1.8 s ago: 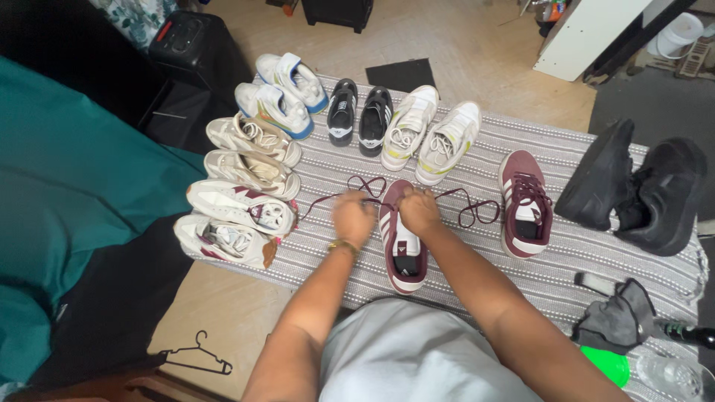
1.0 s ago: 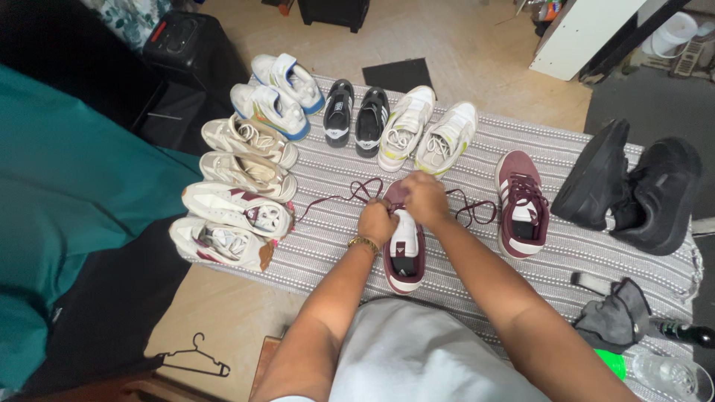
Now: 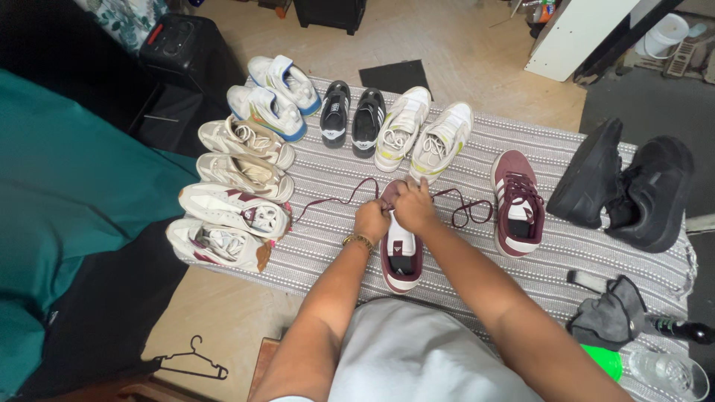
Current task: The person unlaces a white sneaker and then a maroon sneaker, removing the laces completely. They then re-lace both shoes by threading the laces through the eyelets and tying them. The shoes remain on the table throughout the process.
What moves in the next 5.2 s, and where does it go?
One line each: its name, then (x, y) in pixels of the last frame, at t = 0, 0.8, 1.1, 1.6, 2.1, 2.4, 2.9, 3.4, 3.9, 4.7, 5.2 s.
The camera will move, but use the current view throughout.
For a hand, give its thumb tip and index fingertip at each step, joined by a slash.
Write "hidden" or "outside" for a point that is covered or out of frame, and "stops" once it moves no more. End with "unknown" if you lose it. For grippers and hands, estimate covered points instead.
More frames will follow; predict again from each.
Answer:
maroon shoelace: (391, 203) (410, 202) (426, 196) (404, 196) (406, 200) (437, 189) (439, 189) (436, 194) (438, 200) (441, 197) (449, 209)
left hand: (385, 211)/(387, 208) (384, 211)/(385, 205) (383, 210)/(383, 206) (383, 210)/(385, 204) (385, 211)/(383, 206) (384, 209)/(384, 206) (389, 213)/(392, 208) (393, 216)/(402, 206) (395, 207)/(402, 202) (394, 216)/(394, 209) (376, 198)/(379, 211)
right hand: (398, 205)/(394, 195) (421, 173)/(421, 163) (393, 205)/(391, 200) (437, 110)/(448, 95) (415, 178)/(414, 171) (396, 205)/(395, 203) (404, 217)/(406, 216) (417, 150)/(419, 156) (497, 36)/(489, 47) (401, 221)/(399, 202) (404, 218)/(401, 204)

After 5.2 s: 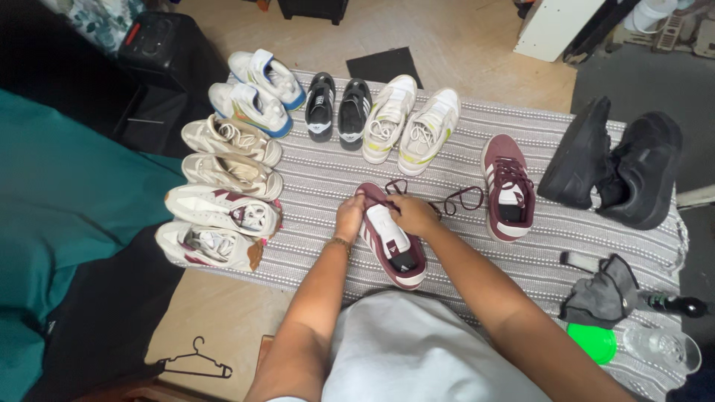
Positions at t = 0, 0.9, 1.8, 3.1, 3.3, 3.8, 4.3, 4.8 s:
maroon shoelace: (436, 201) (433, 202) (388, 193) (384, 199) (364, 190) (367, 189) (364, 197) (363, 203)
left hand: (363, 195)/(367, 207) (376, 207)/(380, 203) (359, 177)/(364, 176) (394, 207)/(387, 211) (392, 206)/(389, 205) (380, 206)/(377, 207) (364, 194)/(370, 199) (306, 139)/(314, 150)
right hand: (392, 213)/(388, 199) (389, 213)/(385, 200) (389, 214)/(389, 204) (371, 145)/(379, 152) (387, 204)/(386, 194) (382, 208)/(379, 202) (392, 209)/(380, 202) (393, 209)/(390, 200)

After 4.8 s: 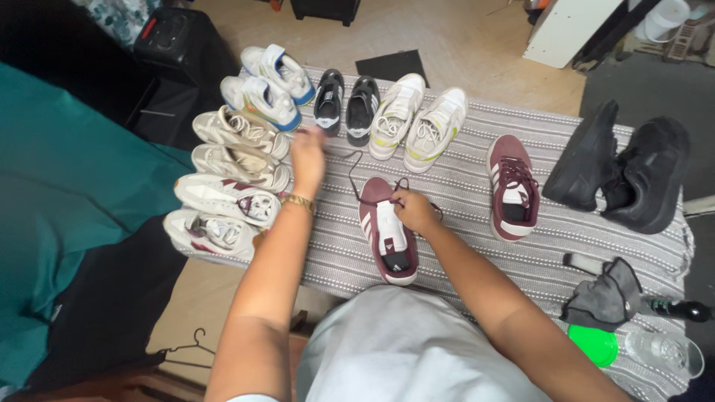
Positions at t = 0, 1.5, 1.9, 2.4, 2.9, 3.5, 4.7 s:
maroon shoelace: (368, 200) (423, 141) (377, 203) (394, 183) (396, 192) (413, 182) (408, 190)
left hand: (314, 135)/(321, 146) (384, 223)/(372, 202) (345, 203)/(331, 187) (378, 218)/(374, 202) (380, 213)/(376, 199) stops
right hand: (397, 207)/(394, 199) (487, 20)/(473, 20) (395, 187)/(393, 182) (378, 194)/(376, 195) (393, 153)/(400, 151) (383, 201)/(377, 199) (373, 172)/(369, 165)

